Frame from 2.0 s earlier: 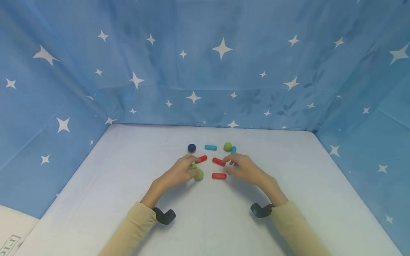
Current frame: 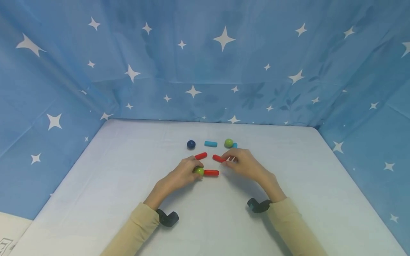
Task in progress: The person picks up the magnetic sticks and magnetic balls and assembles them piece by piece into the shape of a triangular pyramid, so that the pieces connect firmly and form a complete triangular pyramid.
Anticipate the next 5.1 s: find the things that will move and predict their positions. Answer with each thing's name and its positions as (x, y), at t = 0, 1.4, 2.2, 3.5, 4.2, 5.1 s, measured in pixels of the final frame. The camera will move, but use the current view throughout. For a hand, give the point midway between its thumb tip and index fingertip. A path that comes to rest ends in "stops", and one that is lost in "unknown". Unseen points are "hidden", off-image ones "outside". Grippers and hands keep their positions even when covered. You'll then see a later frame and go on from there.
red magnetic stick: (211, 173) (211, 173) (211, 173) (205, 179) stops
dark blue magnetic ball: hidden (238, 158) (223, 171) (213, 190) stops
right hand: (226, 162) (240, 159) (225, 172) (216, 185) (225, 159) (216, 165)

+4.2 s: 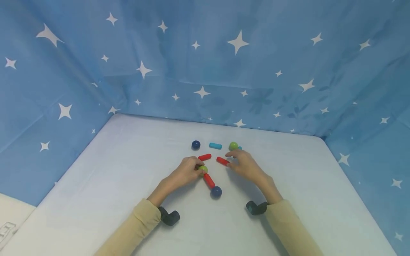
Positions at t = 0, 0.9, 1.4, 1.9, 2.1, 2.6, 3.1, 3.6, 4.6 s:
dark blue magnetic ball: (216, 192) (216, 192) (216, 192) (216, 192) (216, 192) (216, 192) (216, 192) (216, 192) (226, 188)
red magnetic stick: (223, 161) (217, 165) (214, 167) stops
lime green magnetic ball: (233, 146) (233, 146) (233, 146) (233, 146) (233, 147) (234, 147) (231, 147) (226, 163) (222, 162)
right hand: (230, 161) (221, 167) (218, 169) (231, 155) (236, 148) (237, 145) (233, 148) (228, 162) (241, 151)

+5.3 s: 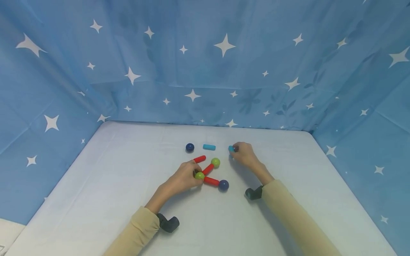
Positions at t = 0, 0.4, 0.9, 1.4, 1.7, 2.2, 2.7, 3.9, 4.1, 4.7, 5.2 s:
dark blue magnetic ball: (224, 185) (225, 180) stops
light blue magnetic stick: (232, 149) (229, 153) (222, 163) (217, 166) stops
lime green magnetic stick: hidden hidden hidden hidden hidden hidden (191, 167) (212, 157) (215, 156) stops
left hand: (205, 179) (206, 179) (207, 178) (207, 178) (208, 179) (203, 170) (194, 164) (216, 158) (219, 158) (210, 157) (207, 160)
right hand: (235, 150) (233, 154) (226, 165) (222, 167) (223, 170) (224, 174) stops

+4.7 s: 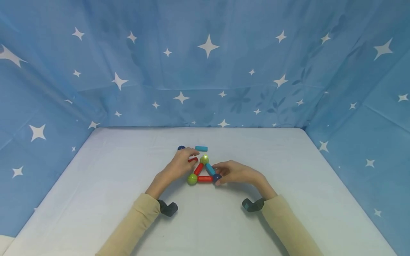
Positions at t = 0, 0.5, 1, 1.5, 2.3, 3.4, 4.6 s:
red magnetic stick: (193, 160) (193, 161) (195, 162) (209, 169) (213, 170) stops
light blue magnetic stick: (201, 149) (201, 149) (201, 149) (201, 149) (201, 149) (203, 149) (194, 168)
left hand: (201, 159) (198, 161) (201, 164) (214, 168) (206, 155) (205, 149) (197, 169)

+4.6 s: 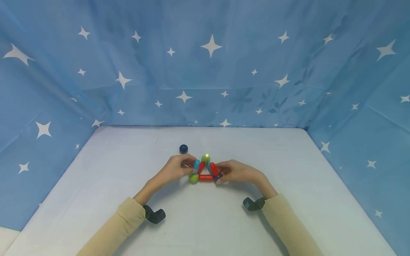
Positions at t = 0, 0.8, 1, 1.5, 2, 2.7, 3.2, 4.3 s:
lime green magnetic ball: (193, 178) (193, 178) (193, 178) (193, 178) (193, 178) (193, 178) (193, 178) (195, 170)
dark blue magnetic ball: (183, 149) (183, 149) (183, 149) (183, 149) (185, 148) (203, 152) (208, 157) (208, 152)
left hand: (199, 167) (201, 171) (202, 171) (187, 149) (191, 149) (208, 152) (213, 158) (200, 171)

